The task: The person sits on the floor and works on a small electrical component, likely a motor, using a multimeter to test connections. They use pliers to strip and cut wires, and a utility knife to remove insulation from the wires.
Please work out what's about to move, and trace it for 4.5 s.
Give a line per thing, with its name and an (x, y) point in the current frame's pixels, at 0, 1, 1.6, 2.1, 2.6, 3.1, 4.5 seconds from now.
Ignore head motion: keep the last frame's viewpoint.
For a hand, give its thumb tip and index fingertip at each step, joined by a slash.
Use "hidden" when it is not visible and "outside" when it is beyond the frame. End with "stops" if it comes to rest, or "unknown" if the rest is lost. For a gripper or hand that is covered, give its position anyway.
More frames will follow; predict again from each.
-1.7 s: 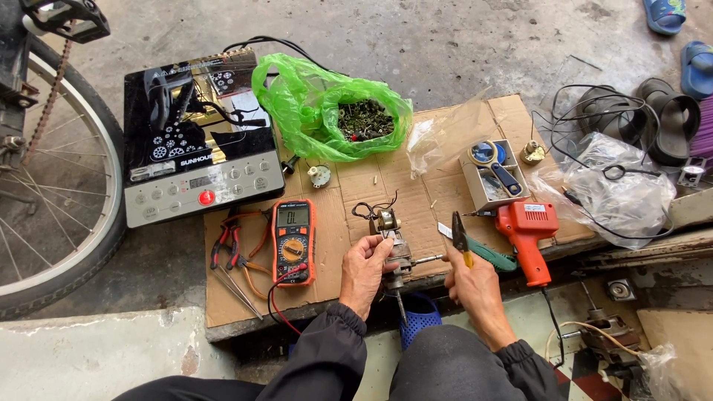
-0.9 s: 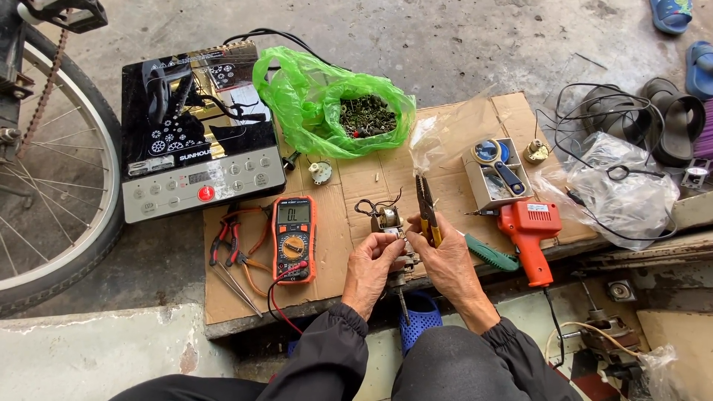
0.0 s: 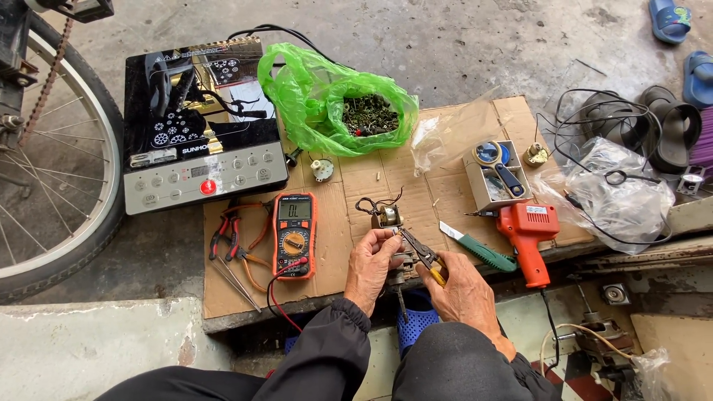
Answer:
yellow-handled wire stripper pliers: (424, 255) (422, 257) (421, 255) (420, 256) (421, 254) (421, 254) (472, 239)
right hand: (419, 270)/(433, 258) (415, 270)/(428, 266) (416, 269)/(432, 264) (412, 268)/(412, 278) (418, 268)/(435, 263) (418, 265)/(436, 258) (459, 247)/(459, 264)

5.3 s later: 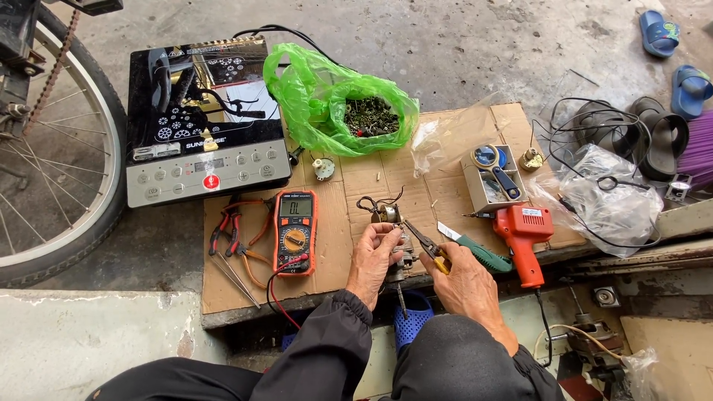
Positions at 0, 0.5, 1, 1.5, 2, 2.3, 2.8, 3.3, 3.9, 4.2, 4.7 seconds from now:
yellow-handled wire stripper pliers: (430, 247) (422, 248) (423, 247) (425, 250) (491, 235) (461, 228) (423, 245) stops
right hand: (419, 256)/(436, 253) (417, 261)/(436, 249) (418, 260)/(436, 252) (420, 262)/(436, 261) (478, 231)/(476, 247) (446, 238)/(448, 253) (410, 253)/(421, 275) (414, 255)/(424, 273) (412, 255)/(421, 265) (419, 257)/(433, 252) (419, 259)/(438, 249)

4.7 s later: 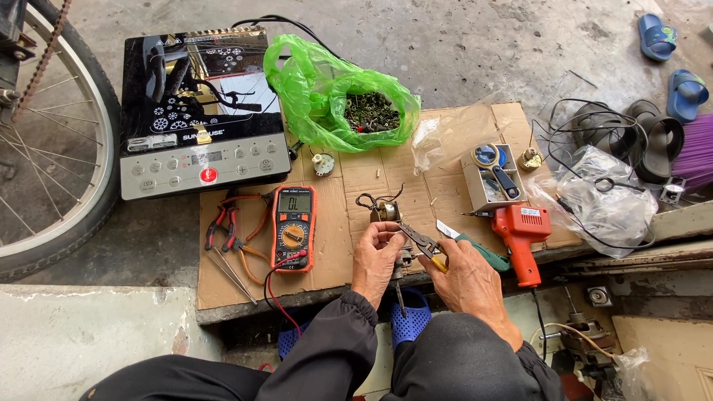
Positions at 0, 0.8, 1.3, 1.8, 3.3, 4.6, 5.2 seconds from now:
yellow-handled wire stripper pliers: (426, 246) (425, 246) (426, 247) (430, 248) (450, 227) (420, 245) (425, 247)
right hand: (419, 258)/(439, 248) (422, 263)/(441, 245) (425, 264)/(442, 246) (432, 265)/(446, 254) (443, 242)/(442, 260) (409, 258)/(420, 281) (420, 259)/(434, 256)

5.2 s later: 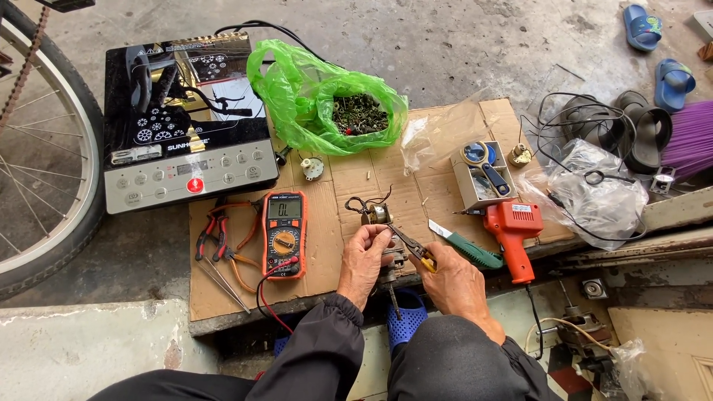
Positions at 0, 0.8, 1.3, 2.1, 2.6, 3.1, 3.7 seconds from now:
yellow-handled wire stripper pliers: (416, 248) (415, 248) (414, 249) (414, 245) (454, 216) (435, 223) (435, 223)
left hand: (390, 230)/(389, 229) (388, 229)/(389, 228) (388, 230)/(389, 228) (391, 226)/(392, 226) (385, 230)/(387, 228) (380, 257)/(376, 237) (388, 338)/(369, 321)
right hand: (410, 261)/(425, 257) (417, 259)/(432, 252) (405, 260)/(425, 261) (411, 253)/(415, 261) (437, 223)/(461, 221) (539, 314)/(553, 296) (531, 271)/(505, 245)

